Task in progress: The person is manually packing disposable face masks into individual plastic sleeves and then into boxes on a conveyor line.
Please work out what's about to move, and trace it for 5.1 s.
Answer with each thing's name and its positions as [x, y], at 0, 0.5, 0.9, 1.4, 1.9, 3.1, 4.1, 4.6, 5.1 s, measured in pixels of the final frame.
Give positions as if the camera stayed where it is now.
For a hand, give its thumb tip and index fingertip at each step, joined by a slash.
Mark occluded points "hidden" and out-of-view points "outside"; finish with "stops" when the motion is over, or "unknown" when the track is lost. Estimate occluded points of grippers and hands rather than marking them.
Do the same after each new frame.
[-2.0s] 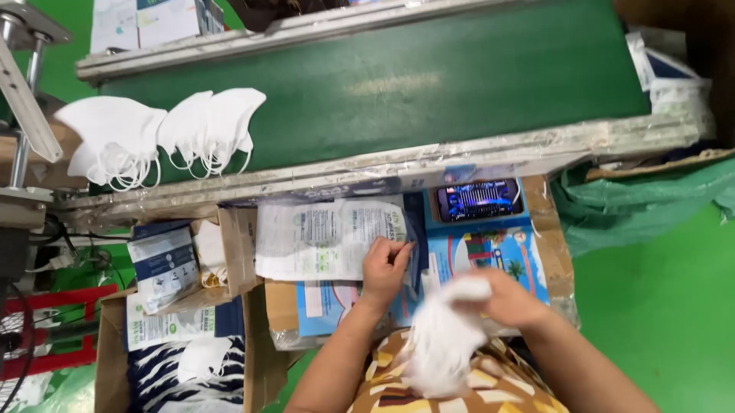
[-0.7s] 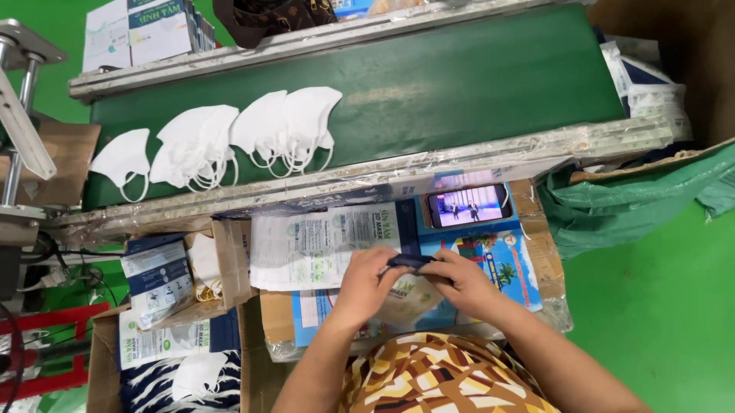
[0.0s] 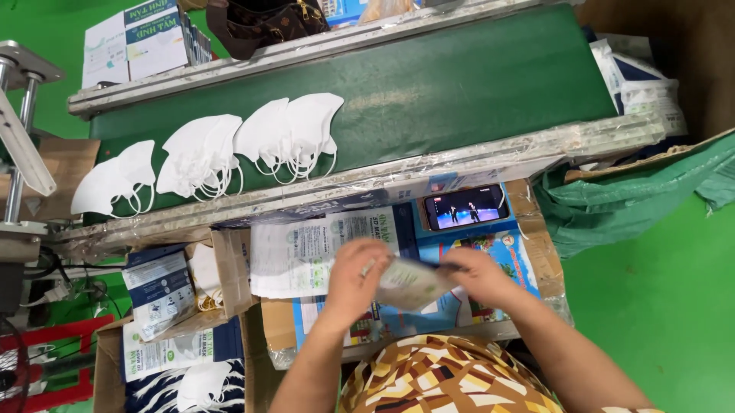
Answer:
stack of white masks: [289, 132] [287, 118] [365, 244] [412, 275] [408, 276] [449, 256] [407, 263] hidden hidden
white and navy plastic pouch: [410, 285] [577, 40] [577, 40] [577, 40] [577, 40] [577, 40] [577, 40] [577, 40] hidden
white and navy plastic pouch: hidden [346, 248] [335, 255] [322, 264] [322, 264] [324, 261] [378, 279] [387, 295] [399, 305]
left hand: [385, 261]/[388, 257] [308, 147]/[290, 117] [349, 262]/[354, 241] [402, 304]/[396, 242] [392, 291]/[397, 258] [365, 263]/[359, 248] [382, 272]/[381, 270] [392, 274]/[389, 273] [397, 288]/[397, 279]
right hand: [451, 274]/[443, 268] [390, 279]/[389, 250] [437, 251]/[413, 226] [414, 304]/[422, 245] [411, 300]/[421, 242] [450, 271]/[443, 255] [402, 291]/[395, 284] [402, 304]/[397, 296] [408, 287]/[404, 281]

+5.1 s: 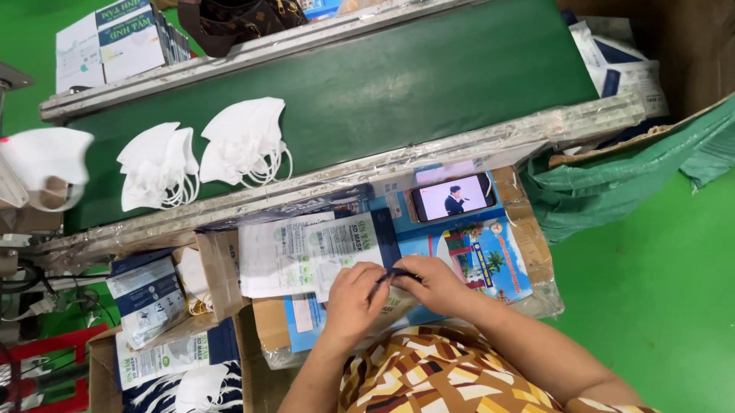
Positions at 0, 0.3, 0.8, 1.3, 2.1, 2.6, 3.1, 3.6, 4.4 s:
stack of white masks: [243, 141] [243, 141] [267, 140] [365, 238] [423, 275] [525, 335] [421, 265] [417, 256] hidden
white and navy plastic pouch: [388, 302] [385, 304] [528, 63] hidden hidden hidden hidden hidden hidden
white and navy plastic pouch: [350, 249] [350, 249] [350, 249] [350, 249] [350, 249] [347, 251] [341, 246] [372, 255] [378, 298]
left hand: [386, 285]/[385, 276] [375, 283]/[371, 276] [319, 156]/[274, 113] [344, 260]/[349, 243] [406, 281]/[416, 247] [391, 263]/[378, 238] [375, 244]/[369, 244] [393, 279]/[386, 280] [368, 265]/[363, 264]
right hand: [397, 284]/[394, 278] [400, 286]/[403, 280] [428, 265]/[417, 257] [449, 252]/[428, 230] [422, 286]/[420, 259] [477, 290]/[470, 287] [443, 284]/[424, 267] [405, 262]/[410, 251] [397, 304]/[397, 274]

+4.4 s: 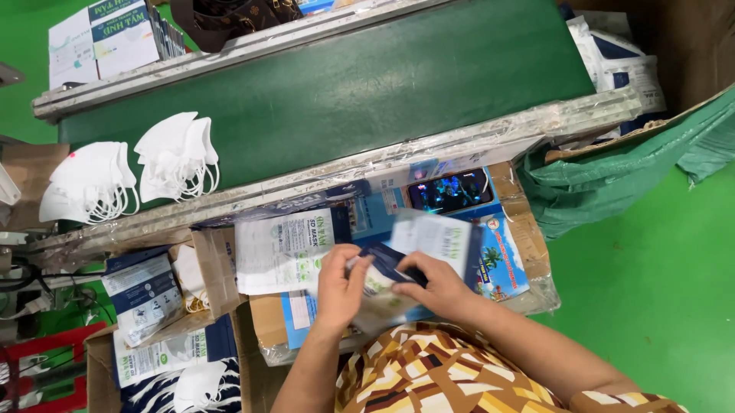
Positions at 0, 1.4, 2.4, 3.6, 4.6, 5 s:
stack of white masks: [178, 156] [178, 156] [178, 156] [263, 112] [407, 265] [406, 275]
white and navy plastic pouch: [377, 293] [318, 363] [315, 319] [535, 39] stops
white and navy plastic pouch: [436, 243] [361, 272] [305, 255] stops
left hand: [367, 259]/[362, 258] [327, 372]/[328, 361] [324, 307]/[318, 302] [291, 136]/[260, 102] [397, 275]/[395, 238] [395, 286]/[399, 252]
right hand: [396, 299]/[396, 269] [327, 247]/[339, 244] [337, 299]/[338, 291] [424, 268]/[413, 261] [401, 285]/[401, 242] [402, 278]/[396, 261]

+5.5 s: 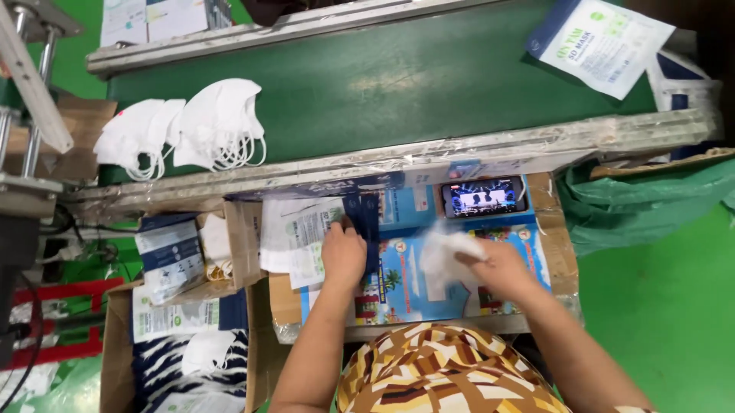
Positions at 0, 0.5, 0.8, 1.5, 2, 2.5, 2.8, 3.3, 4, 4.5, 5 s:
stack of white masks: [450, 257] [416, 277] [408, 254] [404, 264] hidden hidden hidden hidden hidden hidden hidden
stack of white masks: [220, 124] [220, 124] [220, 124] [220, 124] [220, 124] [220, 124] [306, 110] [353, 188] [417, 244] [418, 255] [553, 291]
white and navy plastic pouch: [320, 239] [329, 227] [369, 240] [401, 290] [411, 297] [410, 275] [652, 28] stops
white and navy plastic pouch: hidden hidden hidden [334, 234] [334, 234] [334, 234] [334, 234] [334, 234] [334, 234] [334, 234] [314, 236]
left hand: [360, 236]/[346, 220] [343, 224]/[335, 228] [373, 258]/[368, 263] [380, 254]/[379, 256] [399, 274]/[400, 264] [378, 246]/[378, 240] [368, 136]/[320, 87] [343, 200]/[336, 184] [410, 262]/[405, 227] [413, 259]/[404, 221] [365, 243]/[356, 223]
right hand: [468, 265]/[457, 248] [429, 285]/[421, 266] [407, 255]/[407, 246] [414, 286]/[403, 281] [414, 274]/[411, 255] [431, 262]/[430, 256] [467, 240]/[461, 223] [447, 246]/[446, 210] [423, 263]/[428, 226] [413, 272]/[416, 242] [479, 272]/[467, 278]

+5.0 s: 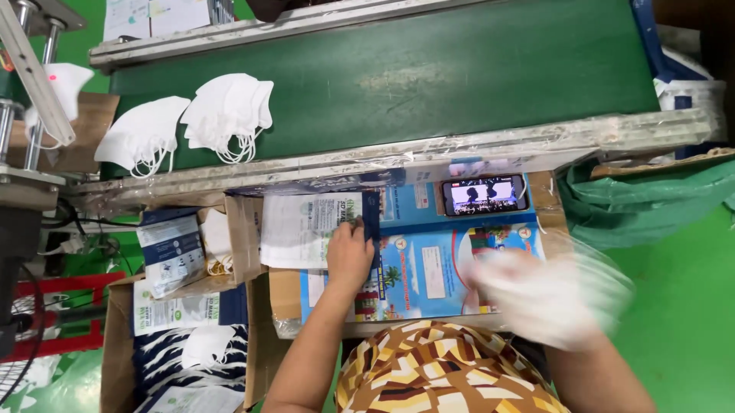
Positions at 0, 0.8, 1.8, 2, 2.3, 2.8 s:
stack of white masks: [557, 296] [427, 269] hidden hidden hidden hidden
white and navy plastic pouch: [319, 231] [349, 227] [403, 290] [428, 291] [432, 288] [456, 198]
left hand: [369, 242]/[360, 221] [383, 252]/[382, 247] [405, 256]/[401, 254] [384, 252]/[382, 241] [381, 255]/[380, 244] [336, 217]/[324, 194]
right hand: [482, 274]/[471, 280] [409, 273]/[408, 253] [409, 290]/[404, 284] [408, 275]/[408, 256] [401, 259]/[402, 250] [474, 215]/[467, 220]

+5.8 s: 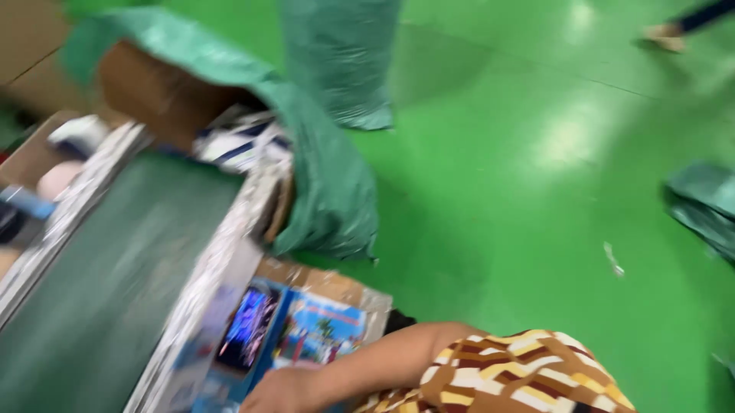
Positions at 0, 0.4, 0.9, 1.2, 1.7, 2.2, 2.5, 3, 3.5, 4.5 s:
left hand: [339, 345]/[323, 353] outside outside outside outside outside outside outside outside outside
right hand: outside outside outside [251, 399]/[242, 394] outside outside [256, 407]/[249, 400] outside outside [258, 388]/[257, 390]

